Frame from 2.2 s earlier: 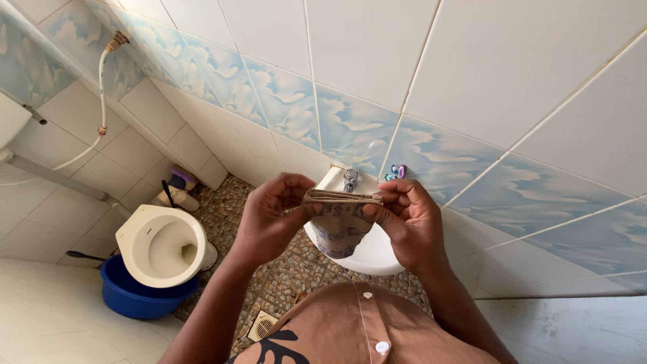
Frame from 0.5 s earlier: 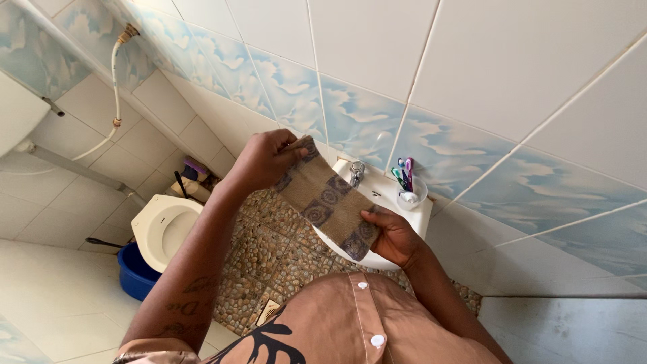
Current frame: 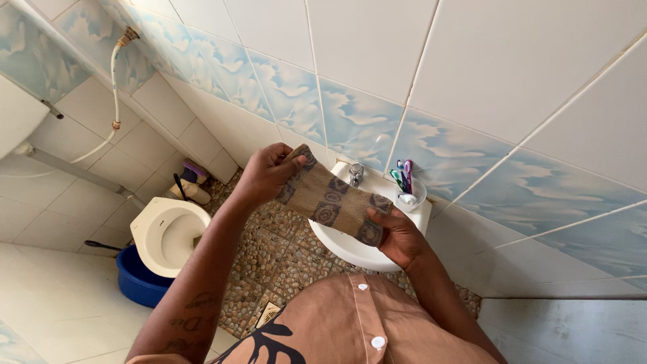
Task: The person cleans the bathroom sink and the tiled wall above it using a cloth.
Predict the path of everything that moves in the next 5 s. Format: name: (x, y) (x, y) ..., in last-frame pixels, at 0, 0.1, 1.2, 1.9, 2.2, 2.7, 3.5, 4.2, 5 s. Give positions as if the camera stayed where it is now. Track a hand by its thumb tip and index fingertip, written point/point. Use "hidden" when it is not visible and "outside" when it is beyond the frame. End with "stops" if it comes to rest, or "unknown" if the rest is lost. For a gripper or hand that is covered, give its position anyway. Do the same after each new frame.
brown patterned cloth: (334, 199) (331, 199) (361, 215) (363, 224) (357, 234) (351, 252) (387, 247) (362, 240) (371, 242)
left hand: (303, 159)/(298, 167) (300, 158)/(293, 168) (355, 196)/(348, 193) (350, 214)/(336, 201) (348, 222)/(350, 218) (344, 241)/(348, 241) (356, 274)/(351, 267) (326, 268)/(322, 264) (332, 262)/(326, 255)
right hand: (372, 212)/(368, 196) (363, 220)/(370, 193) (373, 211)/(364, 203) (384, 214)/(372, 207) (382, 220)/(375, 207) (375, 243)/(387, 240) (372, 257)/(376, 254) (358, 249)/(360, 254) (357, 246)/(368, 265)

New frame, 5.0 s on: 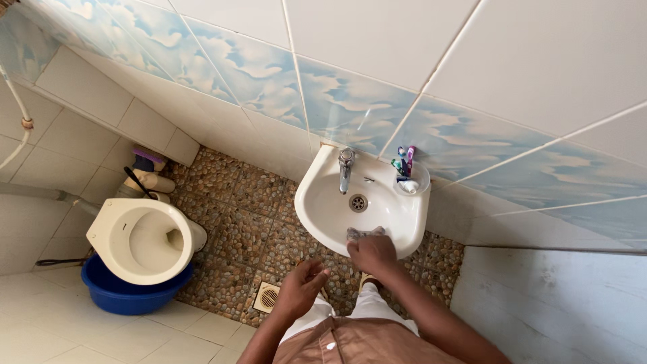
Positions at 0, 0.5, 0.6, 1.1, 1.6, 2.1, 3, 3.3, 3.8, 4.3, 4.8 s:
brown patterned cloth: (365, 236) (365, 204) (375, 210) (372, 205) (363, 201) (367, 238) (350, 225) (378, 202) (324, 210) (329, 182) (324, 187)
left hand: (327, 271)/(319, 260) (338, 273)/(330, 263) (334, 274)/(325, 265) (340, 270)/(333, 261) (330, 280)/(322, 270) (321, 282)/(314, 274) (296, 278)/(291, 269) (299, 269)/(291, 258) (295, 274)/(288, 265) (296, 274)/(288, 264) (286, 287)/(280, 279)
right hand: (350, 243)/(363, 259) (363, 225)/(362, 206) (367, 228)/(369, 216) (375, 228)/(372, 211) (372, 222)/(365, 201) (365, 243)/(375, 256) (355, 221)/(348, 222) (380, 191)/(377, 192) (319, 224)/(323, 220) (314, 186)/(337, 177) (308, 194)/(328, 184)

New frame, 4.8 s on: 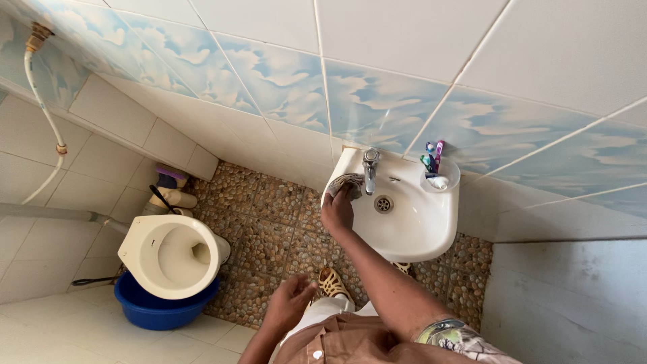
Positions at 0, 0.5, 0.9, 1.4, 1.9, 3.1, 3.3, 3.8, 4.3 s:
brown patterned cloth: (346, 185) (363, 217) (352, 227) (348, 194) (381, 240) (430, 239) (446, 225) (443, 233) (443, 231)
left hand: (313, 286)/(306, 279) (310, 278)/(303, 270) (316, 283)/(309, 275) (314, 285)/(308, 277) (318, 282)/(312, 275) (357, 270)/(346, 261) (354, 274)/(345, 266) (357, 278)/(346, 269) (353, 280)/(343, 271)
right hand: (329, 193)/(349, 182) (352, 225)/(357, 215) (349, 234)/(355, 229) (334, 197)/(340, 190) (374, 250)/(383, 245) (423, 255)/(443, 239) (434, 230)/(464, 222) (434, 236)/(454, 229) (434, 230)/(446, 223)

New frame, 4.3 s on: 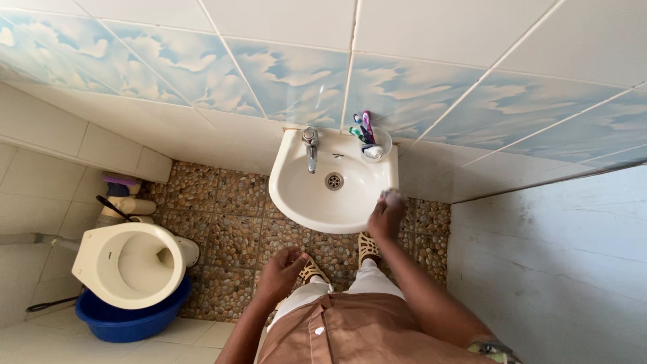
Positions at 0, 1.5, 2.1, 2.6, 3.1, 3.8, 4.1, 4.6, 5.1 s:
brown patterned cloth: (392, 199) (299, 210) (284, 167) (276, 171) (281, 132) (282, 132) (276, 153) (285, 135) (275, 157)
left hand: (305, 256)/(297, 249) (308, 229)/(301, 216) (289, 194)/(296, 181) (285, 196)/(287, 175) (286, 144)/(279, 132) (290, 136)/(280, 134) (284, 159)/(274, 158) (284, 128)/(279, 136) (272, 153)/(275, 162)
right hand: (383, 199)/(395, 191) (292, 229)/(294, 207) (356, 229)/(356, 208) stops

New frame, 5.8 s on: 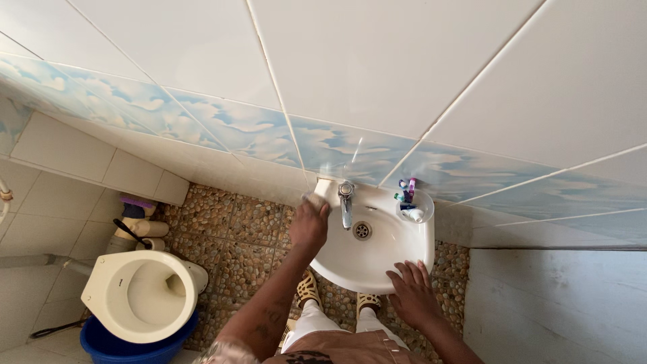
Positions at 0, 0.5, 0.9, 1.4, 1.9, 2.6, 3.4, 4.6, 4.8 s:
brown patterned cloth: (314, 202) (321, 186) (306, 223) (317, 260) (303, 216) (313, 250) (303, 236) (304, 209) (320, 196)
left hand: (327, 204)/(302, 198) (333, 189)/(307, 183) (319, 224)/(295, 220) (327, 256)/(317, 264) (318, 220)/(297, 214) (331, 249)/(302, 248) (317, 239)/(309, 238) (314, 215)/(301, 211) (327, 213)/(321, 190)

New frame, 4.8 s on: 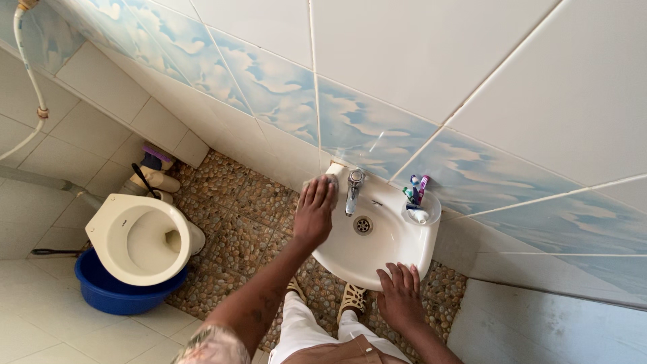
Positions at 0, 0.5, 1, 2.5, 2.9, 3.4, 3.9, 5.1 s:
brown patterned cloth: (323, 186) (322, 196) (327, 184) (345, 272) (308, 255) (355, 191) (351, 195) (367, 198)
left hand: (327, 204)/(326, 180) (321, 216)/(330, 195) (331, 206)/(336, 187) (353, 265)/(349, 273) (317, 254)/(316, 252) (365, 200)/(351, 198) (357, 197)/(358, 202) (362, 207)/(362, 200)

